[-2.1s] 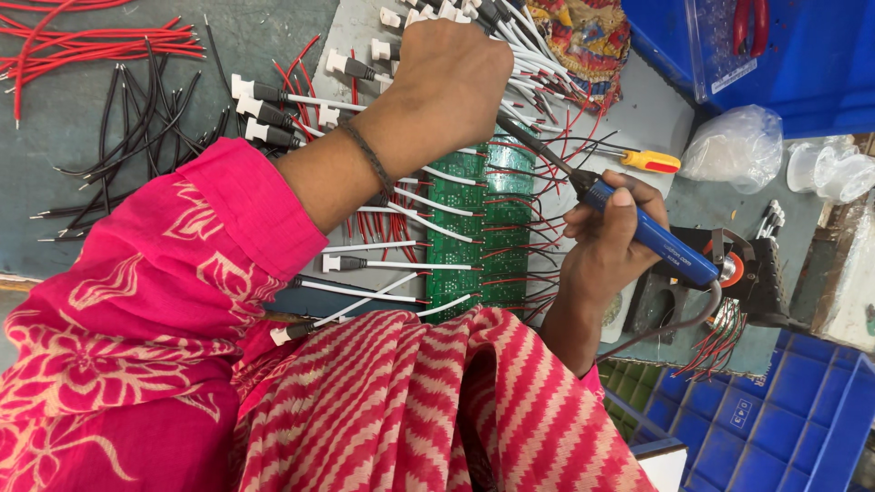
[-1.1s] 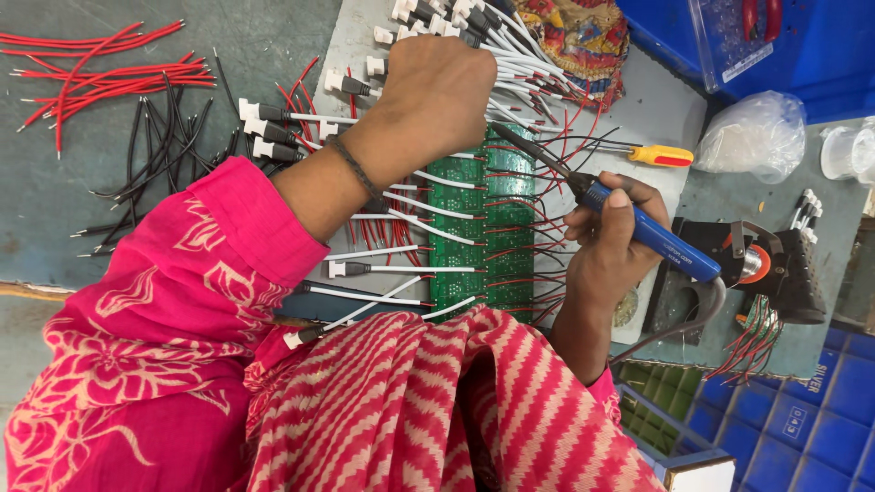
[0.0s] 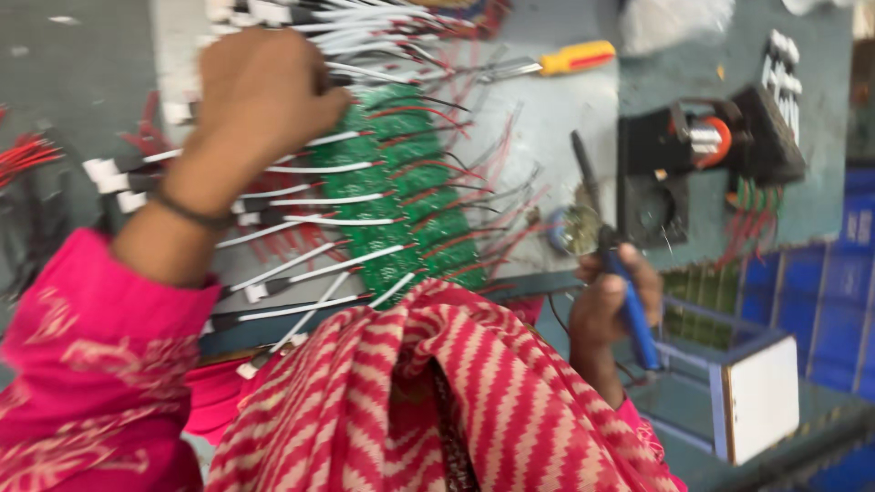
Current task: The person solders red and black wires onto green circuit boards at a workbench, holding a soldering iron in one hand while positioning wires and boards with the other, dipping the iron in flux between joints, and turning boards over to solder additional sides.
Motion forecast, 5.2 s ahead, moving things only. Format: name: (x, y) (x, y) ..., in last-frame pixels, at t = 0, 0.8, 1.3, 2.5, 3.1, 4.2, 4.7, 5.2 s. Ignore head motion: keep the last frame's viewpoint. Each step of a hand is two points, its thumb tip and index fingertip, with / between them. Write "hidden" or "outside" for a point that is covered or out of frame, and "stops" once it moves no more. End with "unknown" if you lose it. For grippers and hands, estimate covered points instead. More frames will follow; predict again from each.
blue soldering iron: (615, 267) (577, 304) (566, 326) (661, 278) (533, 134) (511, 133) stops
left hand: (345, 98)/(315, 94) (316, 90)/(284, 81) (306, 80)/(277, 86) (315, 87)/(296, 95) (353, 96)/(336, 107) (340, 90)/(328, 113) stops
right hand: (614, 284)/(629, 252) (552, 309)/(575, 295) (534, 323)/(558, 313) (657, 305)/(676, 264) (533, 115)/(513, 105) (494, 114)/(480, 105) stops

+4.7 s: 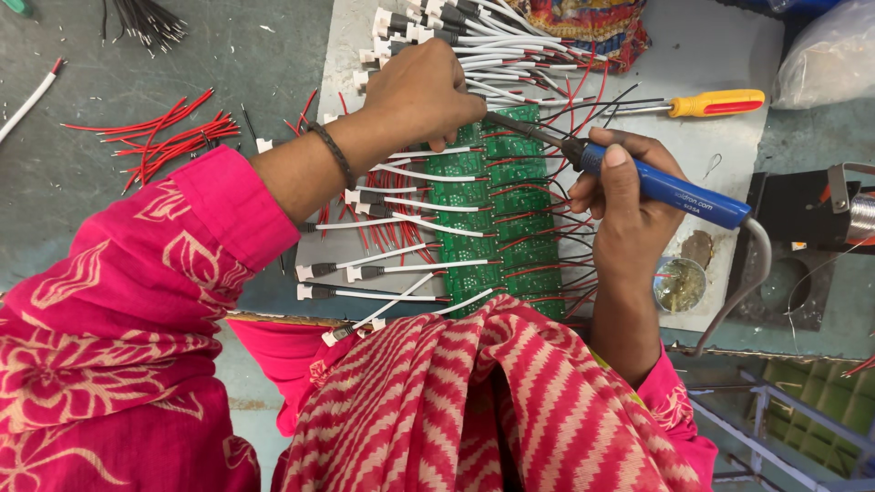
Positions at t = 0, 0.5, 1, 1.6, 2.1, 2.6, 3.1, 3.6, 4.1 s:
blue soldering iron: (629, 171) (633, 168) (626, 170) (634, 169) (636, 171) (624, 174) (634, 171) (653, 174) (699, 208)
right hand: (617, 148)/(601, 137) (622, 144)/(606, 136) (616, 147)/(600, 137) (624, 146)/(608, 137) (628, 148)/(613, 138) (612, 150)/(598, 140) (627, 149)/(610, 140) (654, 155)/(633, 140) (716, 197)/(695, 179)

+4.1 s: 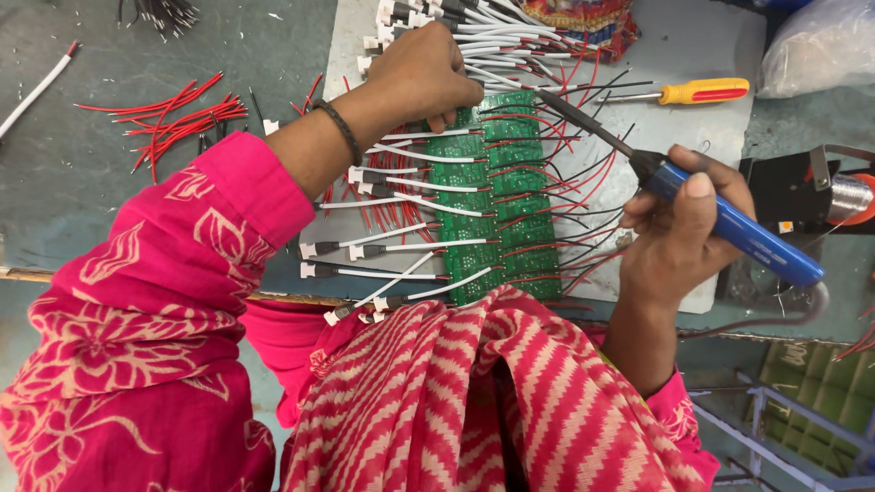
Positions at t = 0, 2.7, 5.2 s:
blue soldering iron: (690, 194) hidden outside
green circuit board panel with attached wires: (491, 195) (470, 182) hidden
left hand: (473, 93)/(455, 106) (451, 308)/(469, 268) (416, 233)/(414, 181)
right hand: (706, 181)/(686, 167) outside outside

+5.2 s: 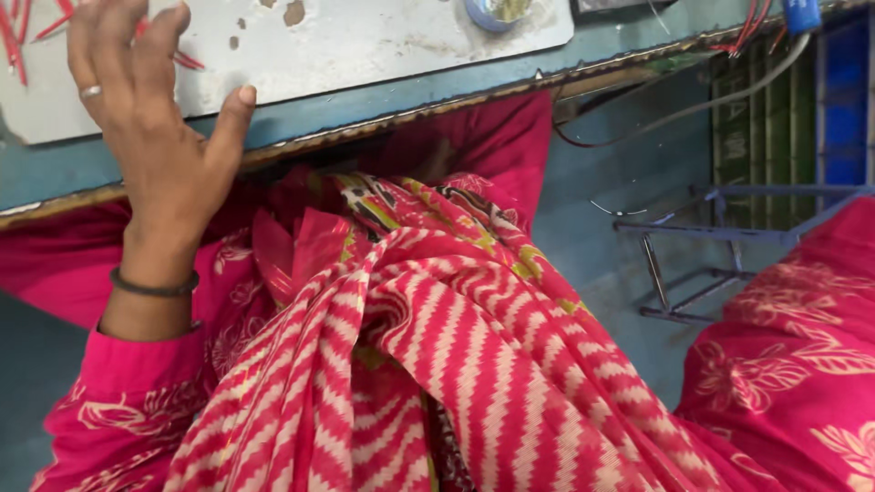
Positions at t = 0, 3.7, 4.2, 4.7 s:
green circuit board panel with yellow components, no wires: hidden hidden outside (391, 20)
right hand: outside (380, 165)/(370, 165) (367, 95)/(354, 22) (560, 8)/outside

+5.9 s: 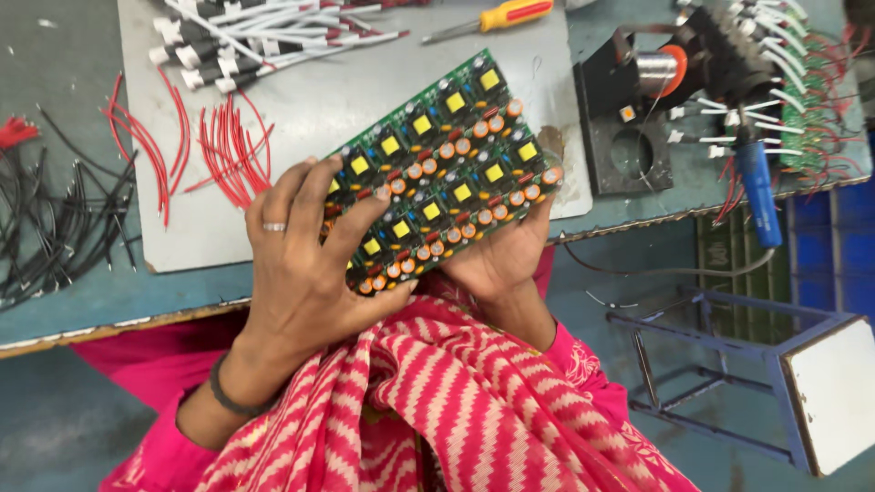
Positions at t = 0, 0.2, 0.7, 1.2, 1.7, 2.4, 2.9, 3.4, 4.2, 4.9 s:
green circuit board panel with yellow components, no wires: (431, 175) (425, 178) (465, 169) (463, 174) (461, 198) (448, 202) (433, 203) (433, 197) stops
left hand: (407, 279)/(381, 196) (406, 280)/(375, 198) (428, 281)/(389, 175) (412, 235)/(456, 197) (406, 235)/(444, 223) (420, 330)/(415, 338) (404, 309)/(376, 320) (361, 176)/(360, 149) (368, 158)/(387, 145) (369, 148)/(386, 137)
right hand: (557, 170)/(477, 120) (550, 169)/(465, 124) (545, 171)/(482, 133) (483, 236)/(486, 172) (495, 243)/(494, 196) (479, 242)/(492, 182) (485, 217)/(493, 177) (397, 208)/(394, 145) (393, 229)/(385, 158) (390, 223)/(386, 153)

